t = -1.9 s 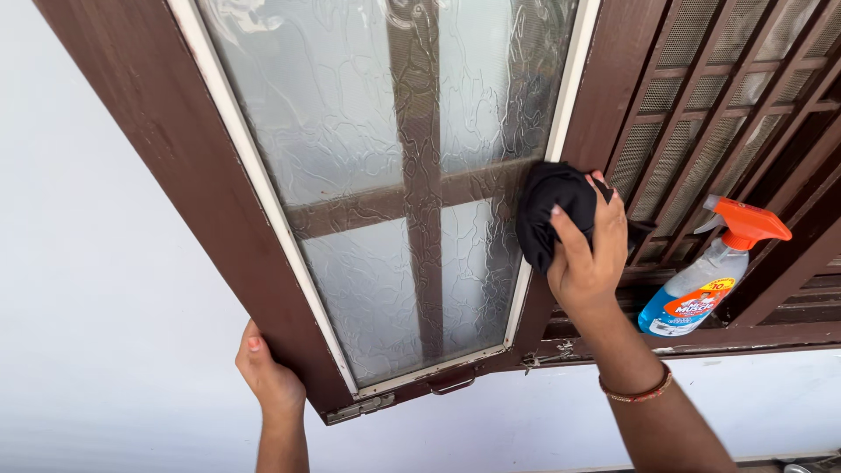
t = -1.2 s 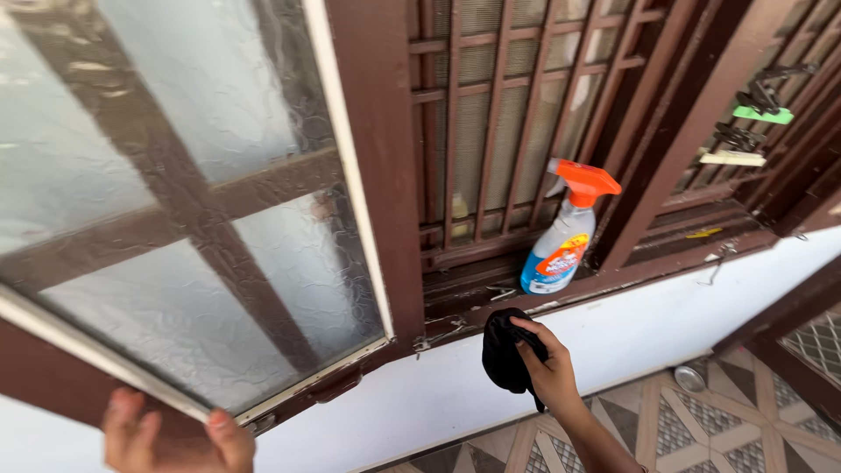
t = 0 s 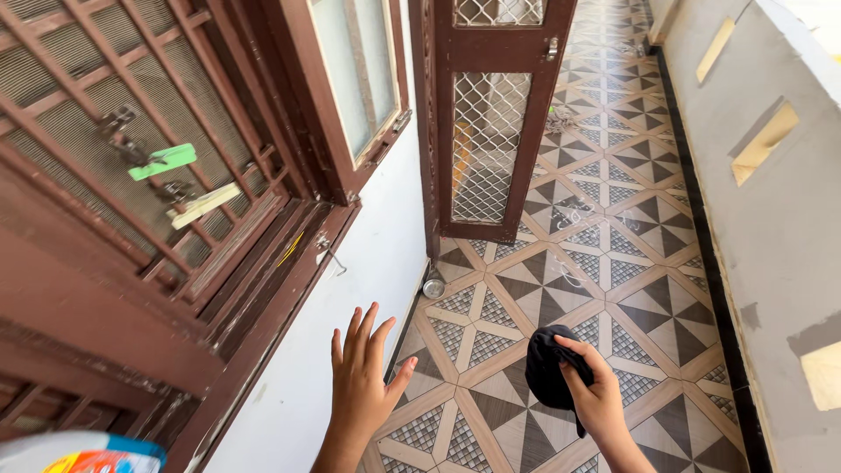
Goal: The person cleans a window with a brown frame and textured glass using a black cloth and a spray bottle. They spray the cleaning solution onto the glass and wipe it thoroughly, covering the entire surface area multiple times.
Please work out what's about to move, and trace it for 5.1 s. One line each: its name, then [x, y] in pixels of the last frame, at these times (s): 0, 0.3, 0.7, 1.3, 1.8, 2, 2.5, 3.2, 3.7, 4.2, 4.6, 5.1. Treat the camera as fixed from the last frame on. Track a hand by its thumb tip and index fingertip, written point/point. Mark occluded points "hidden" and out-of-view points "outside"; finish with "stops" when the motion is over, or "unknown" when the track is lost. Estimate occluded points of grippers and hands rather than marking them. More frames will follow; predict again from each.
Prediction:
black cloth: [556, 369] [553, 330] [522, 236] [460, 85] outside [412, 54] outside [421, 80] outside outside [420, 72] outside
brown-framed textured glass window shutter: [355, 66] [355, 66] [355, 66] outside outside outside outside outside outside outside outside outside
left hand: [413, 358]/[390, 320] [426, 303]/[405, 269] [404, 198]/[385, 172] [396, 86]/[370, 61] [388, 46]/[369, 35] [380, 50]/[368, 38] [392, 62]/[362, 53] [392, 69]/[364, 54] [392, 71]/[364, 55] [394, 71]/[368, 57] [404, 65]/[367, 57] [408, 67]/[363, 61]
right hand: [561, 361]/[556, 341] [559, 323]/[554, 304] [526, 233]/[520, 218] [467, 87]/[462, 67] [380, 4]/outside [412, 78]/[394, 76] outside [417, 108]/[400, 85] outside [420, 2]/outside [415, 108]/[401, 82] outside

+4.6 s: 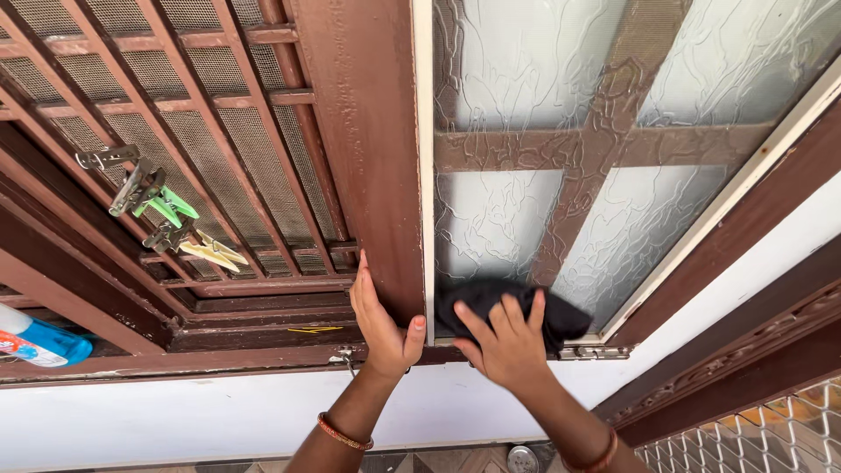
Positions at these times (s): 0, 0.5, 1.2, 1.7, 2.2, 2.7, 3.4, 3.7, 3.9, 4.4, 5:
black cloth: [510, 313] [525, 190] [476, 339] [505, 350] [601, 343] [705, 247] [524, 264] [490, 254] [451, 171] [472, 347] [421, 199]
brown-framed textured glass window shutter: [572, 158] [587, 147] [553, 159] [554, 156] [550, 154] [545, 162] [546, 158] [543, 148] [557, 145] [546, 149] [546, 146]
left hand: [420, 314]/[364, 268] [414, 325]/[365, 265] [372, 338]/[358, 261] [384, 332]/[349, 263] [421, 277]/[374, 251] [418, 272]/[375, 250] [421, 293]/[371, 256] [396, 339]/[349, 262] [399, 342]/[348, 267] [388, 349]/[345, 270] [387, 339]/[349, 269]
right hand: [453, 343]/[459, 303] [456, 230]/[497, 165] [462, 362]/[454, 328] [463, 351]/[472, 318] [565, 357]/[553, 316] [646, 250]/[705, 217] [445, 292]/[445, 247] [452, 276]/[408, 274] [396, 239]/[381, 193] [452, 371]/[422, 361] [375, 249]/[359, 206]

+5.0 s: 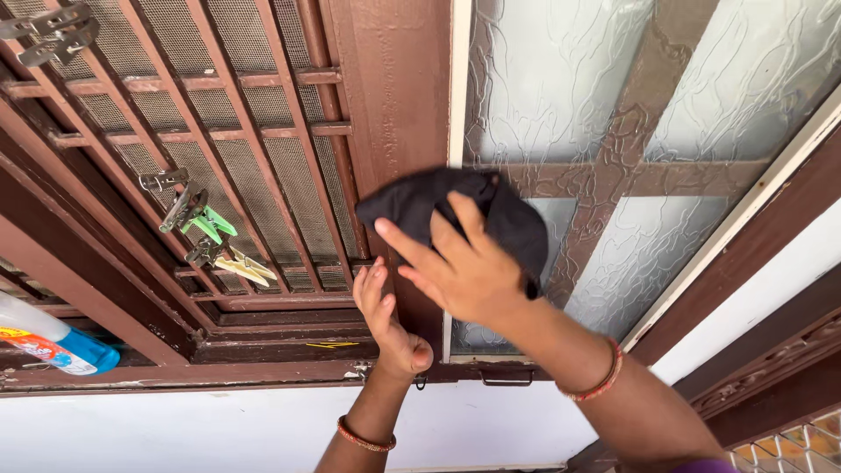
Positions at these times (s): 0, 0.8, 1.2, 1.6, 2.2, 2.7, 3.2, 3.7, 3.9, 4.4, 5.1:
black cloth: [457, 226] [518, 281] [621, 201] [543, 263] [533, 303] [528, 330] [774, 163] [724, 274] [784, 163] [605, 345] [482, 302]
brown-framed textured glass window shutter: [585, 180] [581, 170] [604, 157] [586, 173] [590, 172] [578, 181] [570, 178] [568, 175] [569, 176] [572, 184] [576, 185]
left hand: [419, 361]/[385, 291] [431, 336]/[391, 281] [446, 319]/[403, 279] [450, 320]/[405, 282] [455, 320]/[414, 282] [452, 311]/[418, 285] [450, 309]/[417, 285] [443, 306]/[412, 284] [442, 305]/[412, 283] [443, 313]/[413, 286] [424, 365]/[401, 291]
right hand: [410, 272]/[398, 231] [454, 296]/[469, 254] [540, 228]/[576, 168] [458, 290]/[469, 244] [453, 327]/[459, 289] [473, 348]/[472, 318] [696, 209]/[744, 145] [655, 291]/[716, 283] [695, 201]/[769, 154] [550, 349]/[560, 315] [437, 319]/[437, 291]

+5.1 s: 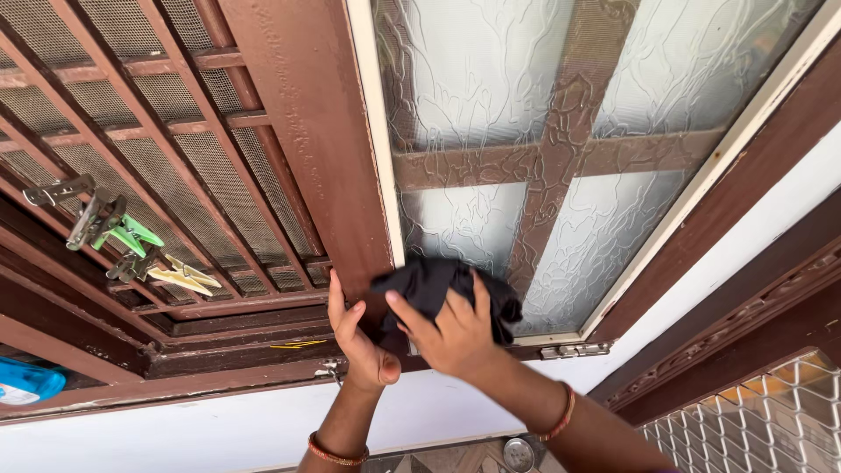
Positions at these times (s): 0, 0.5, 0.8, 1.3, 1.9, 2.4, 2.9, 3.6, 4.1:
black cloth: [444, 300] [503, 350] [532, 350] [604, 361] [571, 357] [744, 129] [550, 92] [409, 202] [481, 186]
brown-framed textured glass window shutter: [532, 166] [536, 166] [540, 165] [548, 172] [541, 158] [528, 153] [545, 165] [545, 145] [542, 159]
left hand: [388, 373]/[357, 297] [426, 306]/[379, 287] [422, 306]/[379, 285] [426, 303]/[386, 281] [453, 324]/[430, 298] [451, 325]/[430, 301] [458, 326]/[439, 301] [462, 360]/[451, 347] [432, 365]/[396, 293]
right hand: [399, 322]/[395, 293] [487, 370]/[483, 349] [504, 358]/[510, 339] [562, 345]/[567, 333] [533, 354]/[535, 336] [610, 179]/[705, 91] [464, 162]/[471, 76] [388, 280]/[353, 230] [432, 263]/[407, 208]

